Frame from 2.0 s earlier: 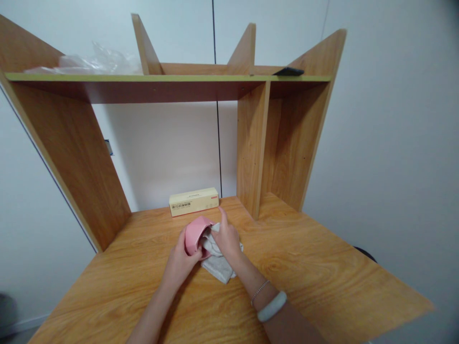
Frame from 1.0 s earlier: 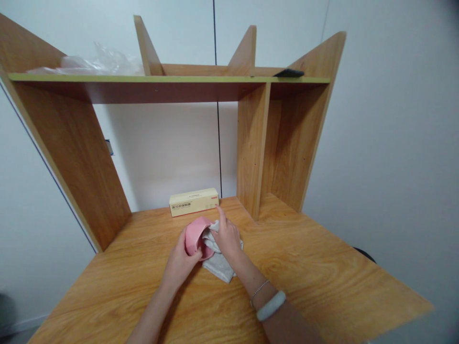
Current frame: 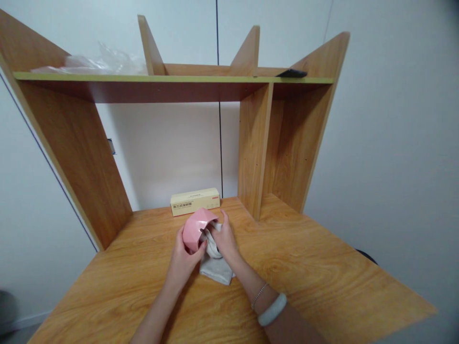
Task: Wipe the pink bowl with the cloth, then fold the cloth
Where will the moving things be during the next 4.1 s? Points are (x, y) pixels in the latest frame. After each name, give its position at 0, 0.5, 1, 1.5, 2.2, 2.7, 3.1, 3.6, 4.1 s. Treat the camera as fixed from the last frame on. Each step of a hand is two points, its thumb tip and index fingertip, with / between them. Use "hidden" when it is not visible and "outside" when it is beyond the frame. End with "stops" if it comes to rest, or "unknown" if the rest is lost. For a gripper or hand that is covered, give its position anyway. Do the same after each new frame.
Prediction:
left hand: (205, 242)/(191, 224) (200, 241)/(189, 229) (198, 242)/(186, 229) (202, 240)/(183, 220) (205, 242)/(194, 237) (207, 242)/(194, 227) (203, 240)/(192, 233) (202, 240)/(189, 223) (202, 240)/(192, 232)

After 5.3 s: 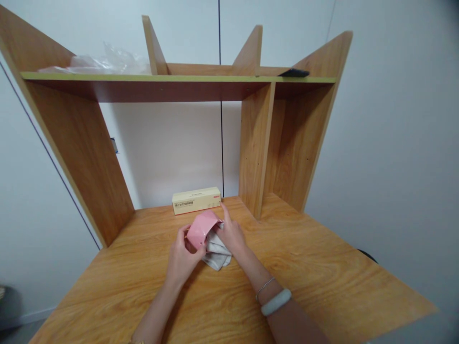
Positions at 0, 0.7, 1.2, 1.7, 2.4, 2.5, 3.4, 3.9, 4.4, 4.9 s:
pink bowl: (202, 229) (195, 225) (179, 226) (202, 226) (238, 226) stops
light grey cloth: (217, 249) (211, 250) (216, 272) (217, 273) (217, 273) (217, 273) (210, 271) (231, 252) (254, 273) (249, 274)
left hand: (203, 244)/(194, 226) (199, 234)/(190, 230) (172, 229)/(174, 240) (191, 230)/(195, 240) (199, 241)/(203, 245) (199, 241)/(203, 246) (198, 243)/(202, 249) (207, 251)/(207, 254) (213, 273)/(219, 263) (209, 267)/(217, 254)
right hand: (215, 225)/(222, 204) (211, 224)/(222, 206) (207, 263)/(211, 253) unknown

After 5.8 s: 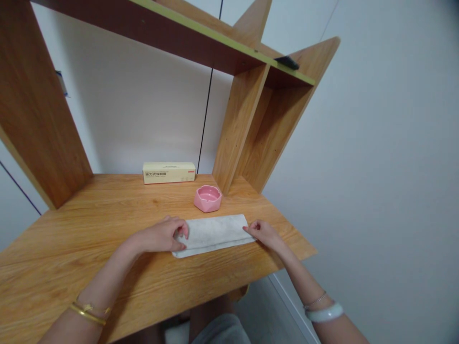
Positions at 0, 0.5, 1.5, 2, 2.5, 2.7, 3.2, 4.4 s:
light grey cloth: (214, 234) (215, 235) (199, 236) (191, 235) (218, 222) stops
left hand: (182, 247)/(184, 239) (176, 253)/(185, 250) (221, 268)/(220, 249) (185, 270)/(194, 262) (189, 235)/(191, 235) (179, 217)/(183, 218) (155, 207)/(156, 208) (153, 208)/(152, 205)
right hand: (245, 229)/(251, 233) (251, 231)/(254, 230) (216, 214)/(219, 207) (198, 214)/(203, 210) (229, 215)/(235, 205) (219, 206)/(222, 201) (150, 207)/(153, 211) (159, 211)/(157, 212)

